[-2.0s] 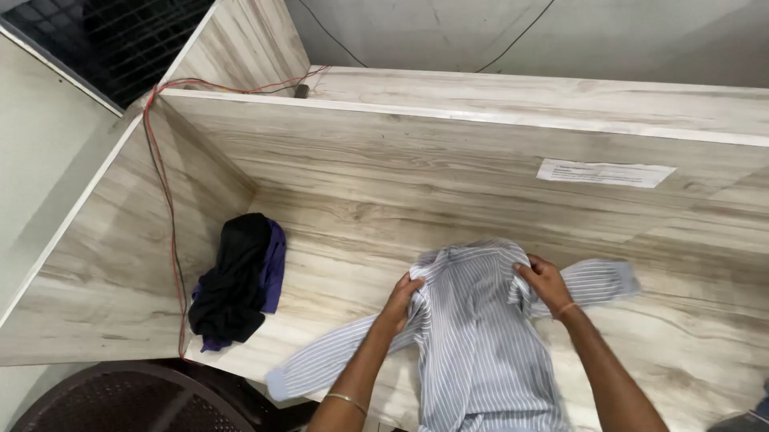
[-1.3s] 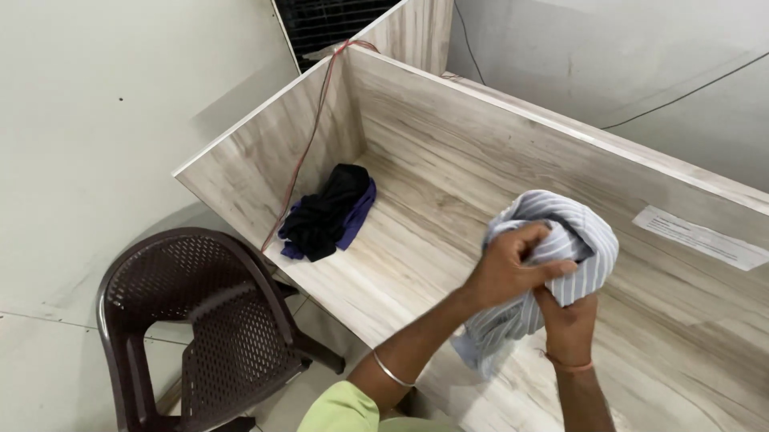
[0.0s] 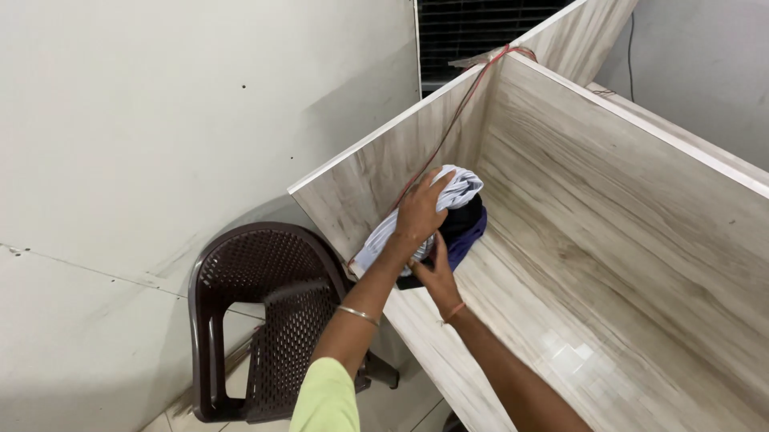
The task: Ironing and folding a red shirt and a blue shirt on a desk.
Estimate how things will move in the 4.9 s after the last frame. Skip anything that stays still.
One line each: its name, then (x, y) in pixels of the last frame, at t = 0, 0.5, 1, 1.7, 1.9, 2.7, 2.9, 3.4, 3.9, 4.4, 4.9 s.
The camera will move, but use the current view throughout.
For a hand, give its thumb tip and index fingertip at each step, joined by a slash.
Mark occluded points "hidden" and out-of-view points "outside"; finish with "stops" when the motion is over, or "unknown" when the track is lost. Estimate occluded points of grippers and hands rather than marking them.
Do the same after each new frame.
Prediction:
blue and white striped shirt: (418, 216) (412, 230) hidden hidden hidden hidden hidden hidden hidden hidden (445, 265)
left hand: (444, 211)/(453, 170) (458, 251)/(447, 217) outside outside outside outside outside outside outside unknown
right hand: (414, 260)/(431, 229) outside outside outside unknown

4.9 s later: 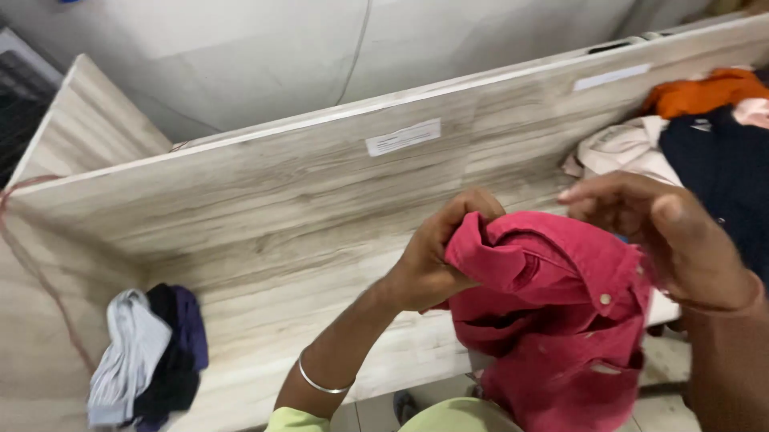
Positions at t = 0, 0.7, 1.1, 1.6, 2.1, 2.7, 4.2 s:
red short-sleeved shirt: (559, 312) (459, 339) (482, 390) (446, 386) (427, 302) (421, 322) (402, 318)
left hand: (502, 277)/(494, 239) (357, 352)/(349, 343) outside/(436, 429) (328, 429)/outside (354, 254)/(335, 233) (357, 300)/(340, 278) (400, 326)/(382, 302)
right hand: (622, 230)/(570, 209) (502, 291)/(504, 291) (536, 377)/(506, 372) (556, 308)/(544, 302) (449, 231)/(452, 202) (487, 262)/(503, 240) (551, 331)/(577, 326)

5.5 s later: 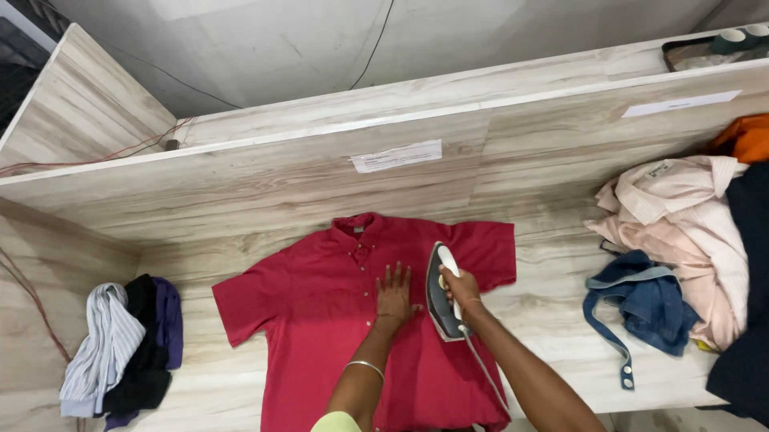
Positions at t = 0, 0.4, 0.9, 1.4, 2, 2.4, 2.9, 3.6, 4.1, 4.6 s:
clothes iron with white handle: (445, 292) (439, 262) (446, 254) (484, 238) (478, 249) (470, 245) (391, 259) (388, 249) (422, 258) (472, 252)
left hand: (421, 310)/(407, 266) (412, 312)/(386, 260) (414, 313)/(390, 264) (414, 311)/(386, 261) (416, 309)/(388, 260) (412, 311)/(389, 261) (386, 268)/(379, 233) (375, 275)/(361, 229) stops
right hand: (441, 266)/(446, 281) (436, 236)/(436, 249) (443, 248)/(445, 250) (494, 226)/(494, 234) (484, 240)/(487, 247) (476, 239)/(477, 250) (395, 251)/(400, 251) (391, 240)/(399, 236) (432, 243)/(443, 248) (491, 235)/(493, 250)

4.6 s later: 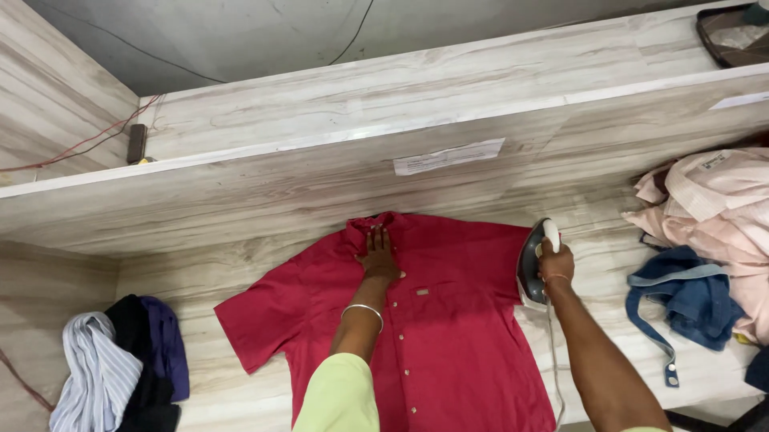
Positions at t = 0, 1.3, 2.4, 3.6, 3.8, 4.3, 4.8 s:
clothes iron with white handle: (537, 262) (511, 364) (534, 364) (491, 356) (480, 364) (508, 407) (391, 400)
left hand: (407, 277)/(384, 229) (409, 275)/(389, 225) (518, 276)/(519, 248) (483, 431)/(476, 400) (480, 429)/(477, 400) (439, 421)/(435, 396) (357, 423)/(321, 392)
right hand: (544, 236)/(544, 251) (509, 350)/(517, 352) (532, 350)/(535, 351) (478, 346)/(482, 345) (467, 360)/(471, 351) (498, 396)/(502, 393) (377, 390)/(385, 386)

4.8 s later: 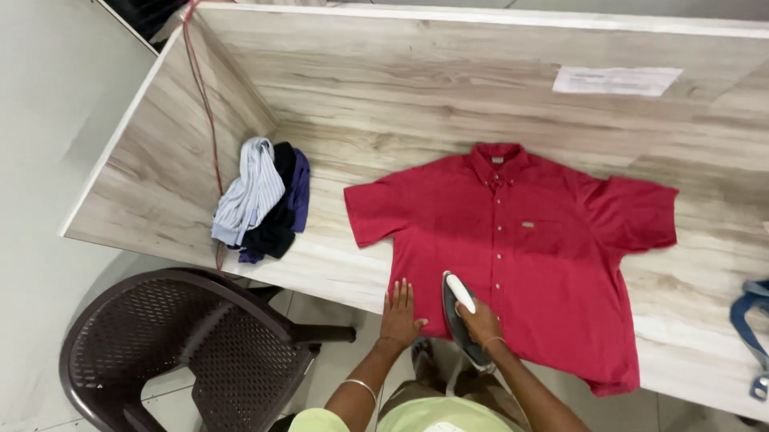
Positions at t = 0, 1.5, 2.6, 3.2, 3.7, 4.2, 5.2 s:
clothes iron with white handle: (464, 318) (427, 241) (385, 217) (428, 217) (483, 240) (476, 291) (458, 337)
left hand: (429, 321)/(409, 284) (370, 219)/(361, 221) (375, 240)/(354, 206) (379, 250)/(356, 208) (377, 248)/(358, 207) (378, 248)/(359, 206) (417, 302)/(422, 271)
right hand: (457, 303)/(461, 307) (419, 226)/(425, 233) (374, 209)/(383, 215) (418, 204)/(427, 206) (481, 219)/(484, 237) (476, 271)/(478, 281) (451, 323)/(461, 332)

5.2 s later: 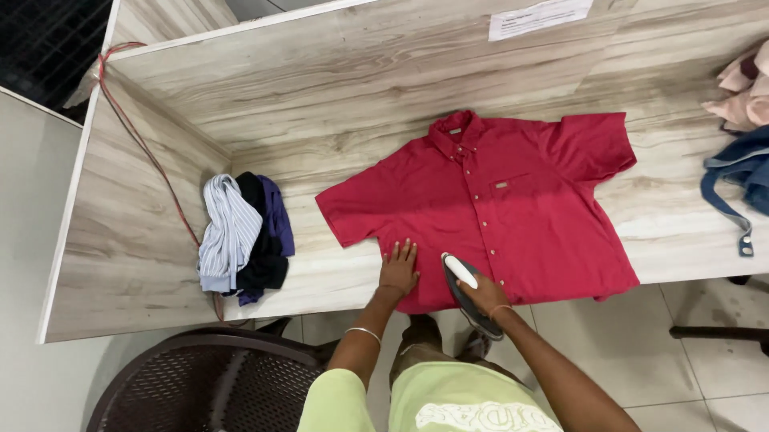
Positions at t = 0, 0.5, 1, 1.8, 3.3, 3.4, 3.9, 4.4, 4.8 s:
clothes iron with white handle: (469, 292) (465, 289) (445, 278) (417, 306) (527, 283) (525, 280) (512, 219) (520, 220) (504, 215)
left hand: (419, 274)/(414, 243) (415, 273)/(415, 240) (410, 257)/(415, 228) (406, 244)/(411, 215) (471, 297)/(471, 264) (480, 296)/(478, 262) (494, 305)/(484, 263) (495, 285)/(484, 246) (501, 296)/(488, 247)
right hand: (458, 281)/(469, 286) (456, 280)/(466, 285) (437, 274)/(445, 271) (410, 313)/(417, 307) (526, 263)/(528, 279) (522, 259)/(524, 276) (506, 200)/(509, 214) (508, 201)/(512, 213) (495, 198)/(504, 203)

